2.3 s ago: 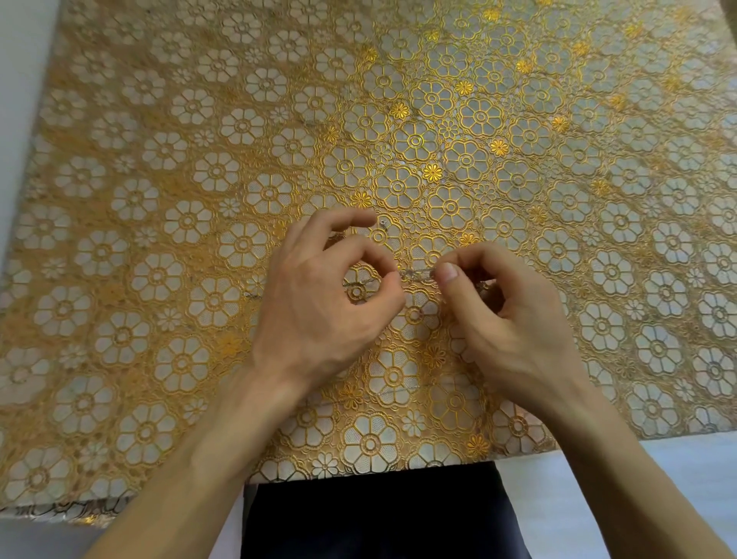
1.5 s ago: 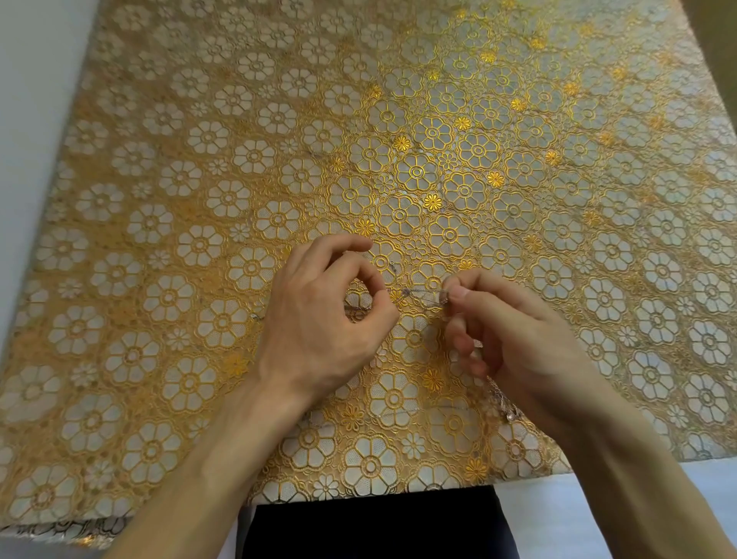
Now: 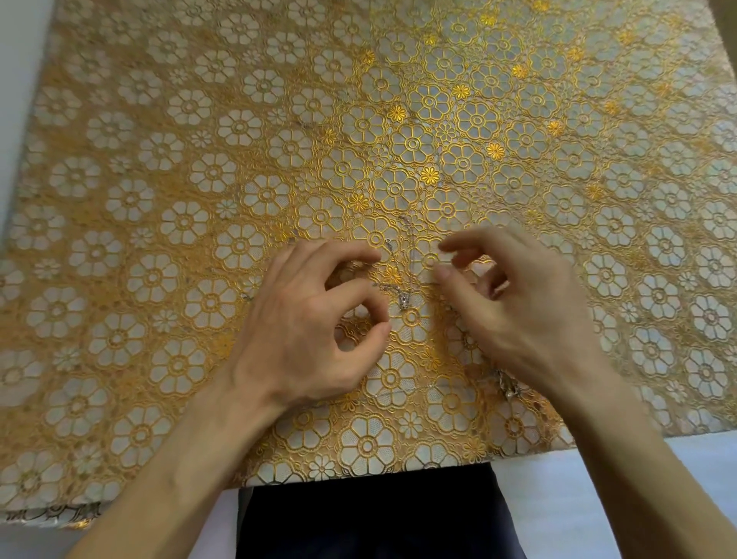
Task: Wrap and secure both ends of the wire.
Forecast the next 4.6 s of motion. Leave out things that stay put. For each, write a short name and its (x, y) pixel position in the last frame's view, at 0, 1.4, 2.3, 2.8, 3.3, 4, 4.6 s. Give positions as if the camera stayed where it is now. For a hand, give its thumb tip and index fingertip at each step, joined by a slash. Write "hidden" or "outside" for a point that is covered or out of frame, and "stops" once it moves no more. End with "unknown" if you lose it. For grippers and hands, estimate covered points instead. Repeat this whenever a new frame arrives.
long thin silver wire chain: (403, 297) (405, 301) (399, 303) (390, 309) (390, 309) (387, 306) (394, 307)
left hand: (388, 328)/(382, 319) (389, 309)/(388, 288) (397, 254)/(391, 242) (359, 222)/(354, 219) (335, 337)/(343, 313) (384, 306)/(377, 296) (385, 306)/(384, 292)
right hand: (440, 265)/(440, 248) (420, 296)/(414, 272) (442, 271)/(447, 277) (424, 354)/(415, 344) (413, 372)/(409, 357) (401, 311)/(395, 303) (411, 302)/(410, 301)

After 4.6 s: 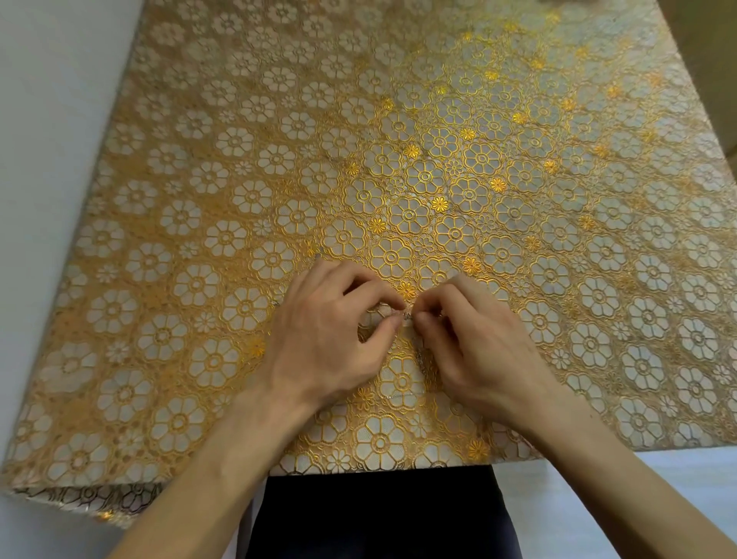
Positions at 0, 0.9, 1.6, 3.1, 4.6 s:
long thin silver wire chain: (408, 315) (423, 314) (430, 312) (417, 306) (422, 310)
left hand: (399, 315)/(398, 303) (416, 311)/(414, 309) (426, 311)/(428, 299) (394, 301)/(389, 301) (401, 280)/(399, 286)
right hand: (422, 312)/(421, 312) (435, 304)/(431, 311) (436, 305)/(432, 316) (438, 295)/(435, 310) (441, 297)/(436, 311)

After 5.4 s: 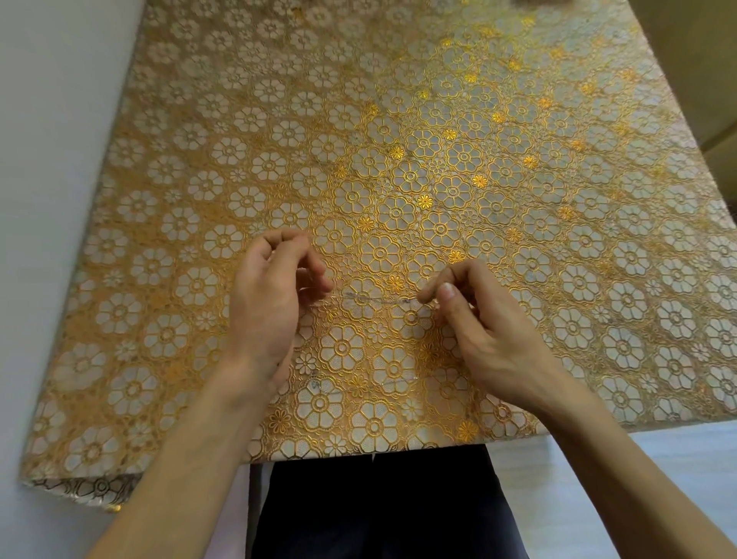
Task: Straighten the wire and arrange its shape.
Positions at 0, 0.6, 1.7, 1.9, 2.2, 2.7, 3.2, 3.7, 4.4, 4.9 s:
long thin silver wire chain: (374, 300) (355, 303) (355, 294) (373, 248) (443, 255) (450, 254) (436, 248) (421, 232) (392, 267) (376, 297)
left hand: (300, 237)/(308, 240) (258, 227)/(265, 232) (276, 193)/(277, 198) (313, 215)/(317, 208) (436, 271)/(432, 267) (427, 265)/(422, 266) (386, 237)/(388, 240) (361, 217)/(367, 224) (337, 266)/(326, 266) (311, 300)/(304, 298)
right hand: (439, 285)/(433, 294) (448, 279)/(441, 281) (446, 295)/(452, 305) (438, 284)/(442, 296) (441, 278)/(444, 289) (451, 273)/(452, 283) (450, 285)/(454, 295) (450, 269)/(447, 281) (481, 247)/(474, 242) (485, 271)/(483, 270)

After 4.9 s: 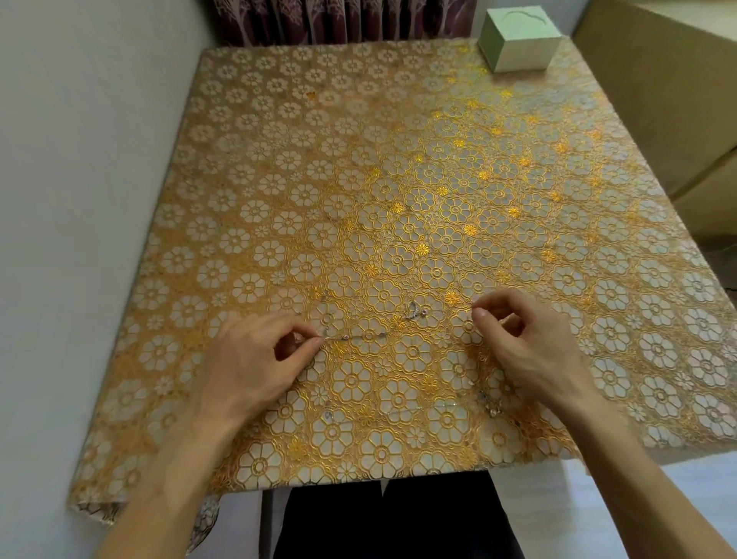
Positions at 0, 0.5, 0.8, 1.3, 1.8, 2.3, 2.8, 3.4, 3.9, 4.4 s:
long thin silver wire chain: (378, 334) (369, 337) (365, 345) (376, 345) (375, 346) (357, 353) (273, 357) stops
small coiled silver wire piece: (415, 311) (415, 311) (415, 311) (415, 311) (415, 311) (415, 311) (415, 311) (417, 314) (409, 282) (397, 283)
left hand: (324, 338)/(318, 336) (304, 361)/(295, 363) (290, 365)/(282, 365) (282, 345)/(276, 345) (266, 340)/(258, 349) (235, 382)/(233, 377) (404, 330)/(413, 312) (419, 310)/(414, 304) (410, 282)/(413, 276) (399, 294)/(412, 276)
right hand: (476, 309)/(474, 309) (485, 320)/(486, 316) (496, 322)/(496, 318) (514, 320)/(511, 315) (514, 319)/(515, 311) (517, 338)/(517, 328) (443, 342)/(439, 329) (429, 333)/(437, 331) (435, 321)/(434, 325) (427, 312)/(423, 314)

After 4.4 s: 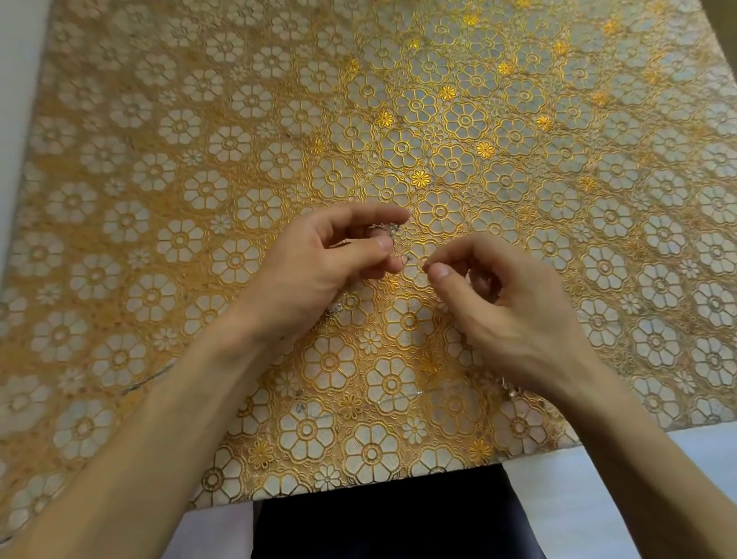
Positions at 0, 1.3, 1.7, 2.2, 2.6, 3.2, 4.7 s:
small coiled silver wire piece: (388, 231) (400, 253) (403, 258) (412, 292) (409, 292) (413, 297) (418, 293)
left hand: (392, 246)/(410, 219) (416, 284)/(421, 224) (417, 287)/(423, 225) (411, 289)/(412, 227) (402, 283)/(417, 233) (413, 289)/(411, 282) (421, 288)/(417, 278)
right hand: (430, 270)/(425, 274) (426, 296)/(430, 301) (421, 286)/(422, 289) (421, 293)/(419, 300) (421, 290)/(421, 298) (420, 289)/(419, 295) (423, 290)/(426, 300)

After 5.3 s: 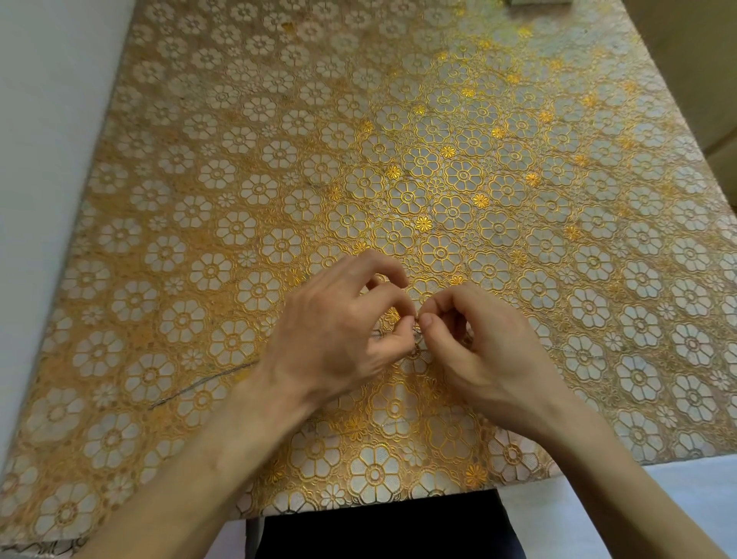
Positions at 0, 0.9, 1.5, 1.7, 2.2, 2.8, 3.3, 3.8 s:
left hand: (413, 317)/(407, 312) (418, 326)/(411, 319) (416, 325)/(414, 319) (416, 321)/(413, 315) (416, 329)/(414, 314) (415, 331)/(412, 331) (404, 321)/(405, 320) (385, 324)/(381, 323)
right hand: (423, 316)/(425, 326) (423, 319)/(425, 333) (425, 320)/(425, 336) (423, 319)/(422, 336) (421, 321)/(424, 339) (423, 331)/(427, 343) (441, 316)/(442, 335) (433, 326)/(437, 345)

